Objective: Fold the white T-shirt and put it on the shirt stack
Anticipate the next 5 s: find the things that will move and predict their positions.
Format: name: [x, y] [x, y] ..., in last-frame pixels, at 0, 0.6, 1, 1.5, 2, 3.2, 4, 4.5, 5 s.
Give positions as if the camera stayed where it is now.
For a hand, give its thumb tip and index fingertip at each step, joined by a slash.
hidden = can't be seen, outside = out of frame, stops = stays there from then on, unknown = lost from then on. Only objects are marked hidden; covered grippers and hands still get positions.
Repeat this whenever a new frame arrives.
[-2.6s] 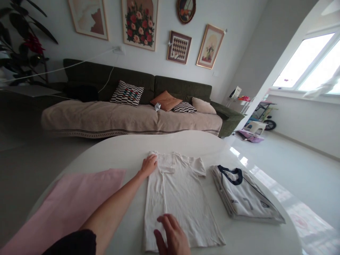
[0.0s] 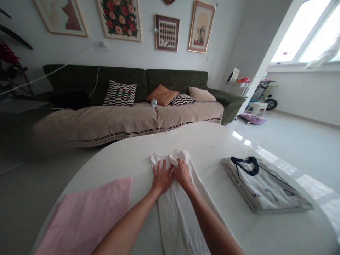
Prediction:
white T-shirt with printed front: [180, 202] [179, 204] [178, 203] [185, 203] [185, 211] [184, 209] [183, 200] stops
left hand: [173, 174]/[172, 165] [172, 176]/[171, 168] [172, 175]/[171, 165] [171, 175]/[170, 168] [171, 173]/[169, 168] [180, 167]/[178, 161] [185, 161]/[180, 152] [180, 165]/[173, 155] [180, 163]/[171, 154]
right hand: [172, 165]/[174, 162] [167, 170]/[168, 167] [172, 164]/[173, 157] [194, 174]/[195, 170] [222, 236]/[221, 244] [202, 226]/[195, 207] [202, 228]/[193, 210] [199, 230]/[193, 209] [199, 230]/[194, 209]

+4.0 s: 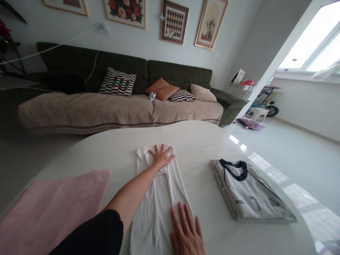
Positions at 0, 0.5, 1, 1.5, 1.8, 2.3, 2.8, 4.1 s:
white T-shirt with printed front: [159, 198] [159, 198] [159, 198] [159, 198] [156, 204] [151, 230] [145, 254] [154, 194]
left hand: [173, 158]/[169, 149] [166, 162]/[161, 151] [166, 161]/[159, 150] [174, 250]/[163, 210] outside/[166, 234] outside outside [141, 164]/[142, 164]
right hand: [177, 231]/[172, 210] [174, 232]/[172, 209] [173, 232]/[172, 209] [174, 232]/[172, 209] [170, 237]/[172, 212] outside/[174, 251] outside [167, 163]/[169, 160]

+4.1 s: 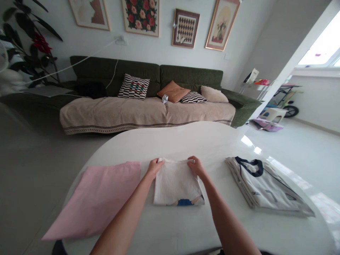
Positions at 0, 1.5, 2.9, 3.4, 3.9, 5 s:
white T-shirt with printed front: [178, 182] [179, 182] [182, 229] [185, 175] [197, 195] [193, 193]
left hand: [164, 158]/[164, 158] [179, 177]/[176, 164] [156, 206]/[158, 194] unknown
right hand: [186, 158]/[187, 155] [183, 194]/[188, 180] outside/[173, 228] [195, 169]/[187, 168] unknown

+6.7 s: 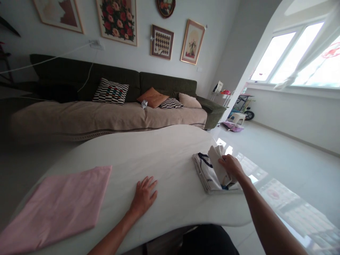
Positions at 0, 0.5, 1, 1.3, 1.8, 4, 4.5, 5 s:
right hand: [218, 160]/[219, 160] [221, 162]/[223, 161] [202, 171]/[203, 169] [231, 178]/[234, 175] [213, 187]/[210, 176] unknown

